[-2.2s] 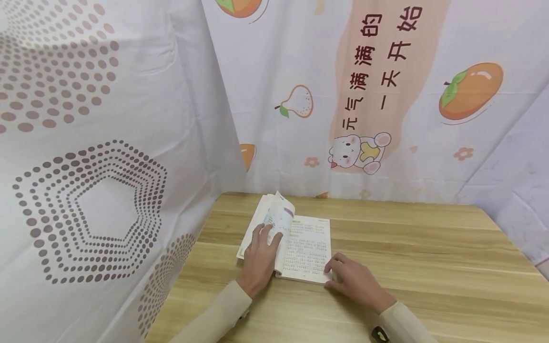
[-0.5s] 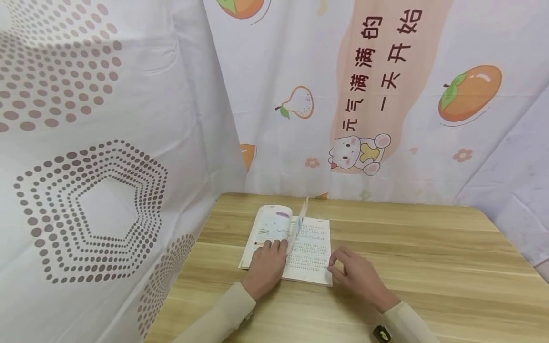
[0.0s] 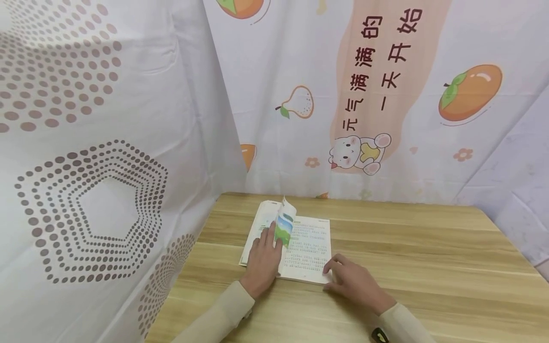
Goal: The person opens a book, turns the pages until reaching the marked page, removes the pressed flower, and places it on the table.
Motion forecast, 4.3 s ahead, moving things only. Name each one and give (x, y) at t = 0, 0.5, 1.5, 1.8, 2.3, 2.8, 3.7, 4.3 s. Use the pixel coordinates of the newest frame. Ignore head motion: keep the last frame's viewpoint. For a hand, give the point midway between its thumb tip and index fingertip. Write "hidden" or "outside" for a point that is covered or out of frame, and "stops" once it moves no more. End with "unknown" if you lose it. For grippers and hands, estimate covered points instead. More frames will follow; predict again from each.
left hand: (274, 247) (275, 247) (293, 272) (289, 264) (280, 246) (275, 247) (291, 273) (289, 266)
right hand: (323, 284) (324, 284) (327, 273) (327, 263) (324, 278) (324, 284) (327, 277) (328, 263)

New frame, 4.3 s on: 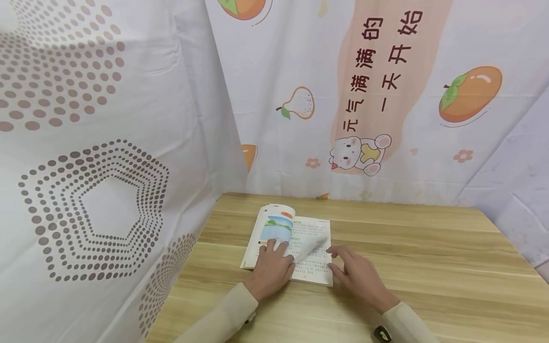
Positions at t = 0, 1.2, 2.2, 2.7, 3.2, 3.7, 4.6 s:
left hand: (290, 266) (277, 239) (293, 273) (285, 255) (275, 239) (277, 252) (291, 270)
right hand: (328, 263) (326, 282) (328, 269) (328, 271) (322, 281) (325, 282) (328, 273)

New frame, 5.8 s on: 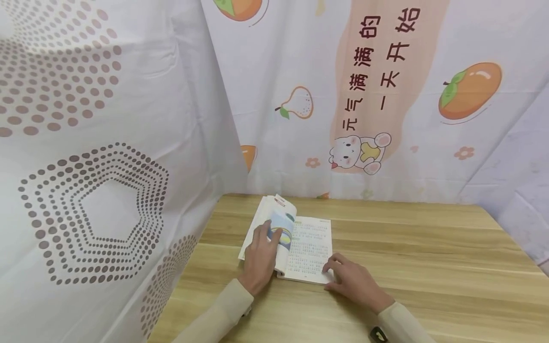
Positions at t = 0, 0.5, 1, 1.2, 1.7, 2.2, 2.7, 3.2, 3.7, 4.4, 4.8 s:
left hand: (274, 237) (281, 254) (297, 271) (295, 271) (286, 250) (278, 238) (279, 244) (284, 253) (283, 252) (280, 251) (279, 251)
right hand: (323, 284) (326, 284) (326, 273) (326, 270) (325, 271) (322, 281) (323, 280) (325, 274) (320, 263) (307, 251) (309, 250)

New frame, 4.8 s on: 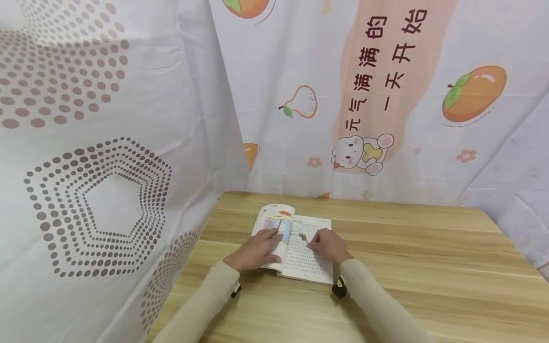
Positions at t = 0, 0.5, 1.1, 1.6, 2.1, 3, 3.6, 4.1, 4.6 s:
small pressed flower: (305, 238) (302, 240) (302, 238) (307, 235) (314, 234) (330, 232) (346, 235) (356, 242) (361, 249)
right hand: (310, 249) (311, 249) (311, 248) (316, 246) (322, 245) (340, 243) (354, 247) (366, 255) (373, 263)

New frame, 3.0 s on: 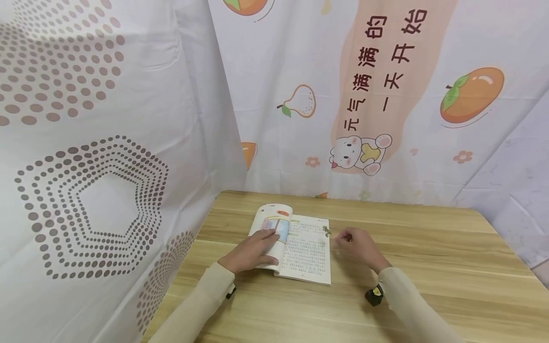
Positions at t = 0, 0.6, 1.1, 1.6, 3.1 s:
small pressed flower: (329, 232) (344, 235) (354, 242) (359, 249) (362, 252)
right hand: (338, 243) (352, 247) (364, 256) (371, 263) (328, 279)

